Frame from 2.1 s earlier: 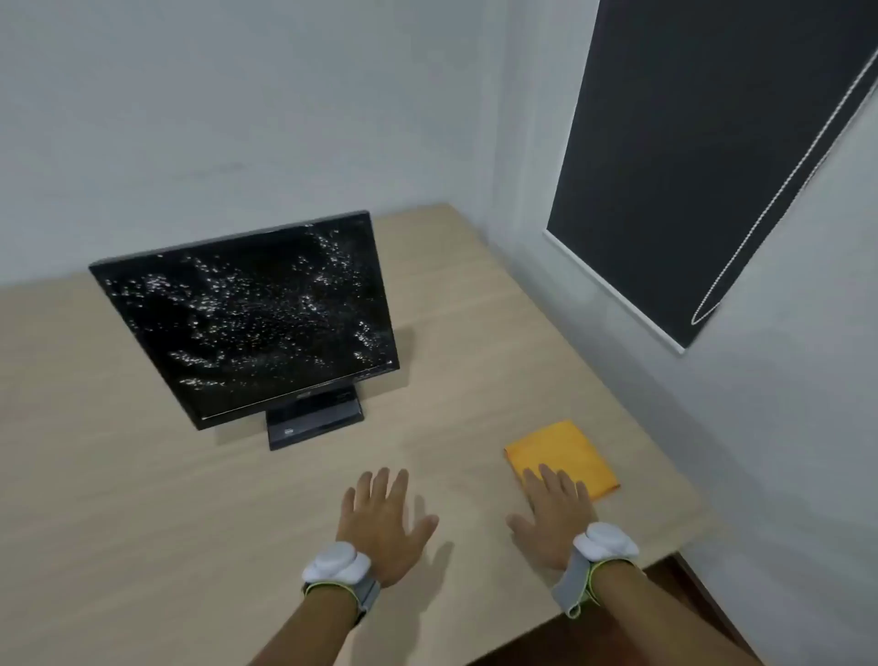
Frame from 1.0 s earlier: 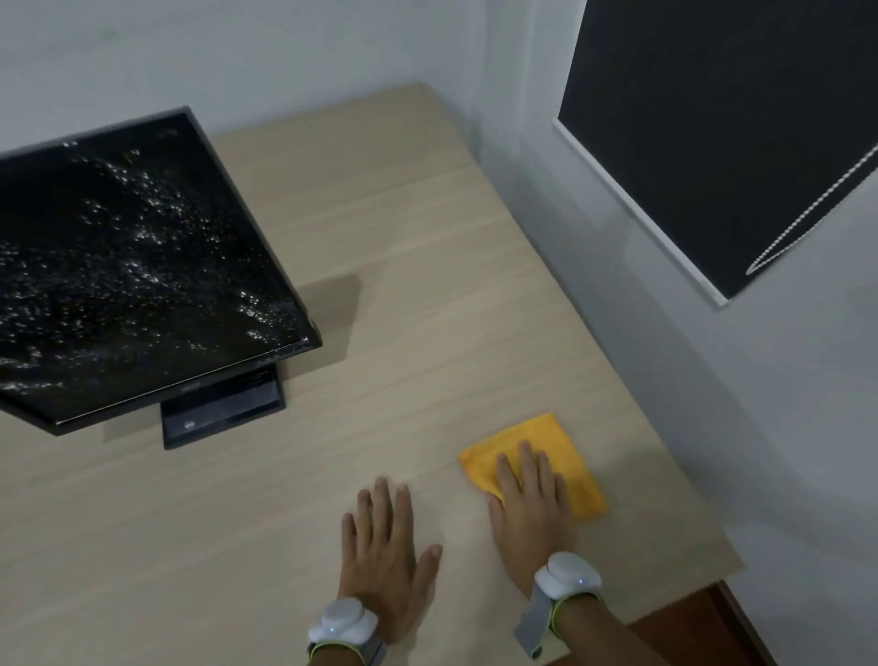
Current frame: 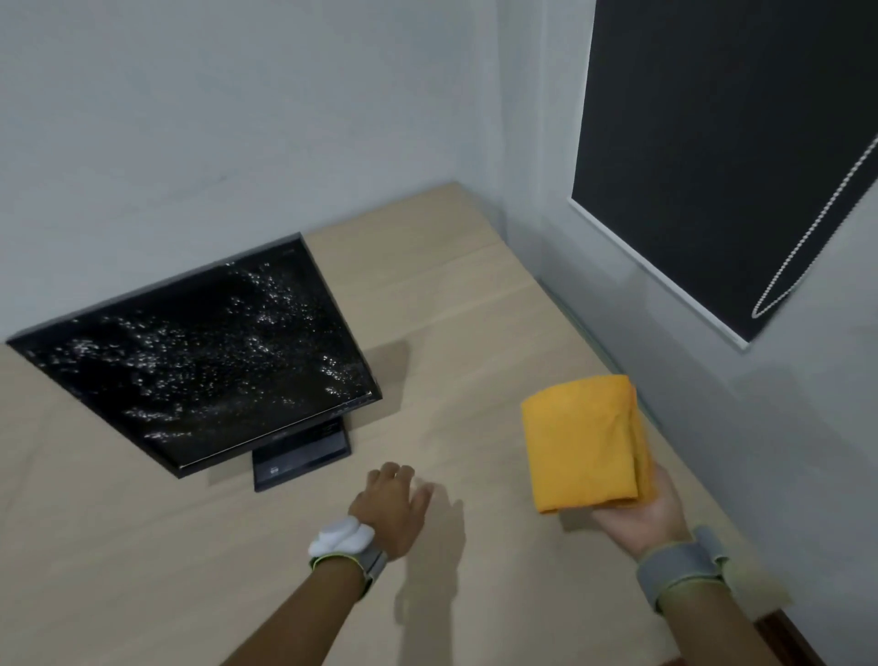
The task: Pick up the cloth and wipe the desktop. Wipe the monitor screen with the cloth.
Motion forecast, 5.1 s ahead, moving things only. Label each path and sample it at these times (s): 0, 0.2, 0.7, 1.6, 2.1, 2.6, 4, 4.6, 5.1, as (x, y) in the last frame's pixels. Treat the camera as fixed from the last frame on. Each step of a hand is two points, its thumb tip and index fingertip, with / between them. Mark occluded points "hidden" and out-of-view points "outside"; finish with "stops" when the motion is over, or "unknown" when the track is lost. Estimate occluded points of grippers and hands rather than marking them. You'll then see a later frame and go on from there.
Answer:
yellow cleaning cloth: (586, 444) (523, 453) (353, 443) (356, 400) (332, 378) (309, 356) (243, 268) (238, 269) (256, 261)
left hand: (427, 482)/(411, 469) (394, 463)/(382, 451) (215, 409)/(216, 428) (171, 229)/(185, 250) (226, 257)/(243, 278) (223, 254)/(229, 282) (219, 251)/(229, 286) (201, 261)/(215, 287) (189, 255)/(197, 288)
right hand: (627, 442)/(595, 428) (556, 437)/(528, 426) (391, 402)/(370, 406) (367, 386)/(364, 401) unknown

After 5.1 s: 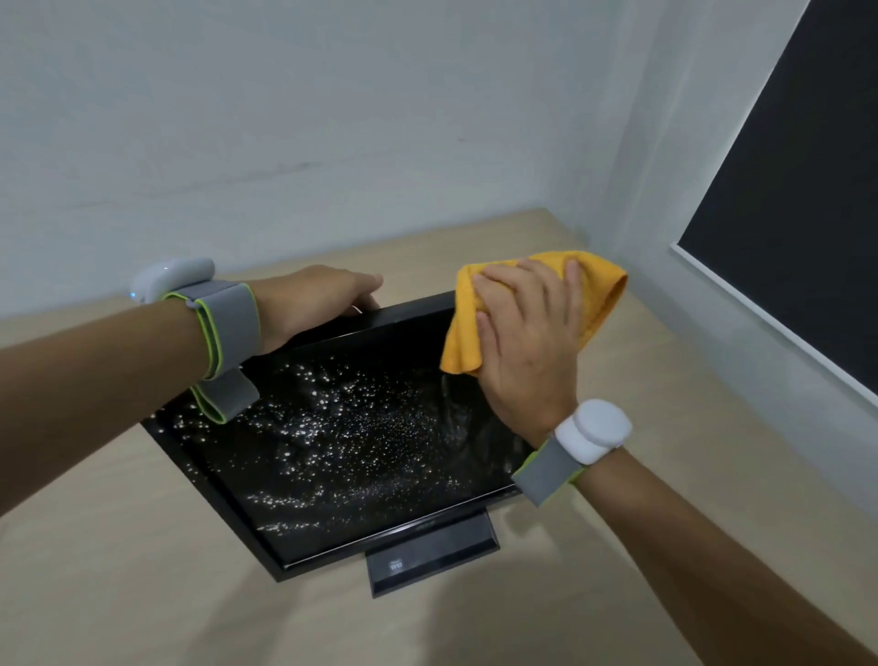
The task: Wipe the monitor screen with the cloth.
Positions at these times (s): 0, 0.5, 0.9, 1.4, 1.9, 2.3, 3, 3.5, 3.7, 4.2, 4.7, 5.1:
yellow cleaning cloth: (532, 305) (517, 311) (463, 387) (410, 461) (492, 382) (363, 465) (511, 425) (512, 459) (513, 472) (514, 502) (355, 558) (515, 501)
left hand: (380, 274)/(380, 322) (313, 274)/(317, 329) (319, 308)/(291, 350) (322, 308)/(293, 363) stops

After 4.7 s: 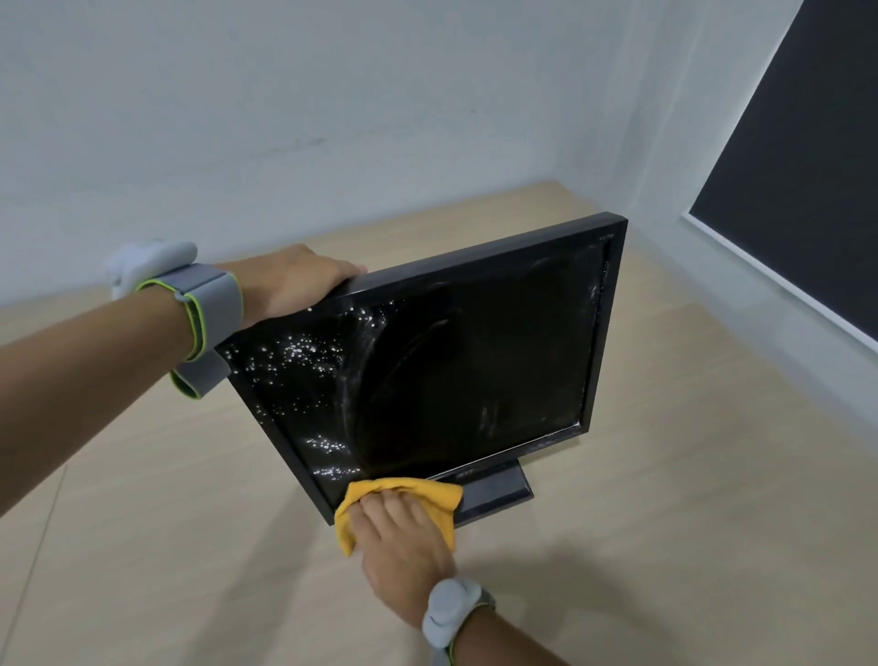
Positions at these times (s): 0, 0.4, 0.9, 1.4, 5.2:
yellow cleaning cloth: (398, 508) (549, 451) (440, 497) (356, 482) (576, 302)
right hand: (366, 542)/(355, 514) (534, 472)/(532, 448) (408, 528)/(401, 498) (362, 507)/(332, 464) (590, 285)/(599, 256)

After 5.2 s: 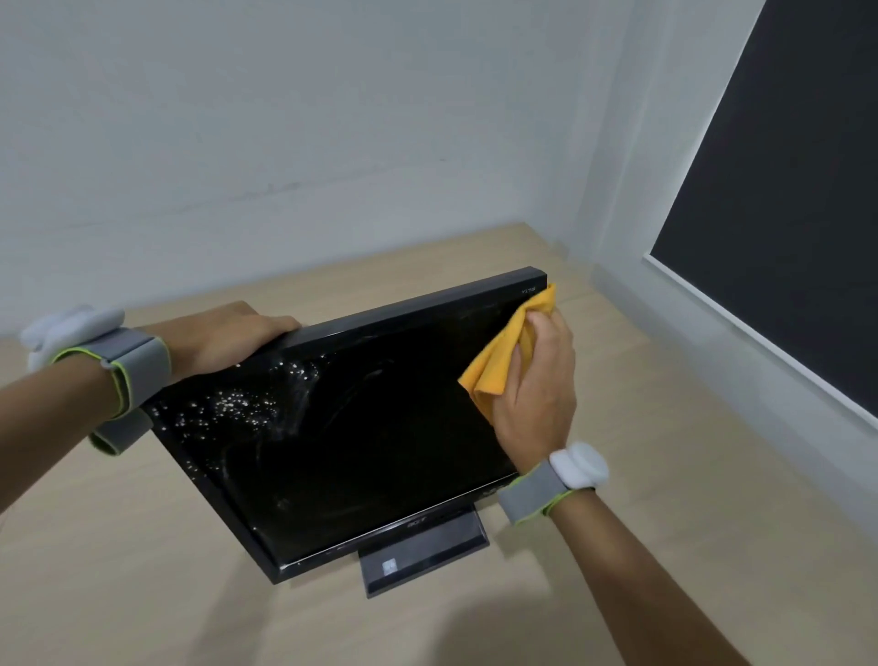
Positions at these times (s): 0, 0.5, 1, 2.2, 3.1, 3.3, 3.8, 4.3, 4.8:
yellow cleaning cloth: (509, 353) (502, 438) (496, 504) (362, 552) (354, 555) (309, 574) (503, 497) (509, 343) (514, 320)

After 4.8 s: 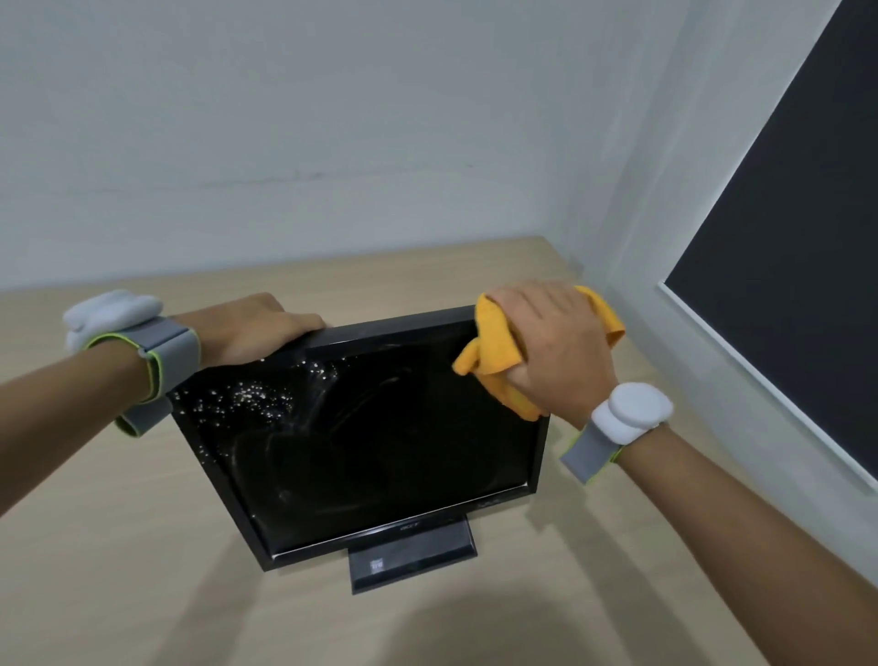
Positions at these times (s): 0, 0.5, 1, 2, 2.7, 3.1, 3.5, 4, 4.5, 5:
yellow cleaning cloth: (532, 343) (471, 350) (470, 349) (385, 380) (386, 368) (247, 379) (217, 372) (262, 508) (228, 408) (259, 488)
left hand: (328, 319)/(292, 361) (328, 312)/(297, 346) (241, 328)/(243, 353) (359, 335)/(351, 298) (387, 356)/(379, 319) (238, 370)/(238, 331) (196, 386)/(167, 333) (248, 503)/(245, 508) (208, 401)/(196, 390) (241, 474)/(240, 489)
right hand: (492, 327)/(499, 294) (429, 346)/(425, 310) (433, 341)/(429, 315) (443, 313)/(456, 272) (527, 267)/(501, 296) (519, 283)/(518, 299) (522, 281)/(521, 300) (525, 283)/(521, 300) (535, 284)/(530, 307) (536, 284)/(538, 307)

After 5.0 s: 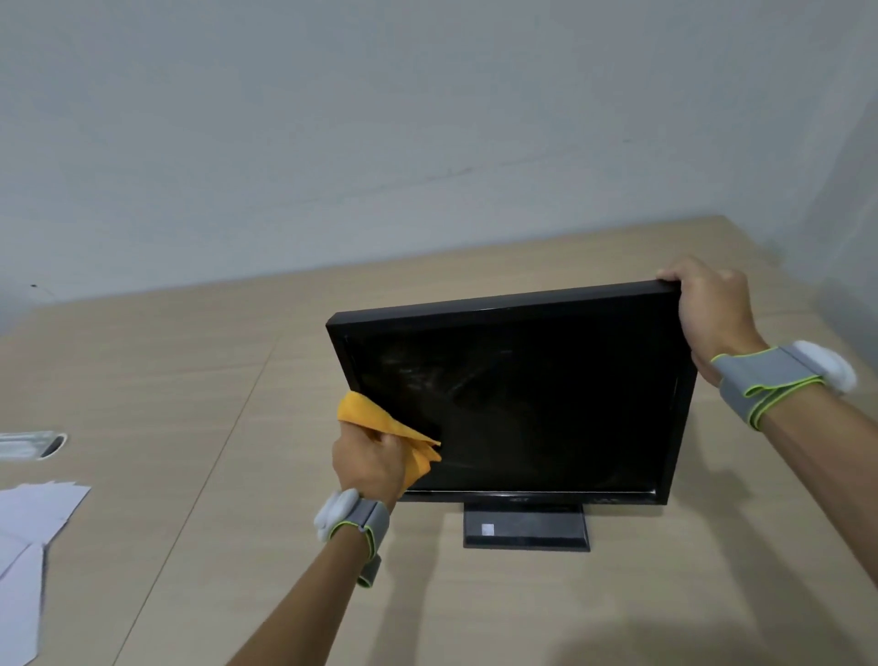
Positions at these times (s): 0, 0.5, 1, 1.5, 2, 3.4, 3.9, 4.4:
yellow cleaning cloth: (388, 434) (408, 504) (560, 508) (471, 508) (401, 479) (461, 403) (399, 320) (501, 305)
left hand: (376, 420)/(374, 431) (398, 492)/(391, 490) (549, 491)/(536, 493) (458, 490)/(451, 500) (393, 474)/(396, 476) (495, 440)/(488, 400) (459, 344)/(411, 292) (551, 326)/(533, 287)
right hand: (659, 266)/(662, 292) (662, 265)/(669, 281) (662, 262)/(661, 276) (658, 266)/(660, 274) (662, 264)/(661, 276) (701, 261)/(650, 265) (697, 263)/(647, 270) (700, 263)/(646, 272)

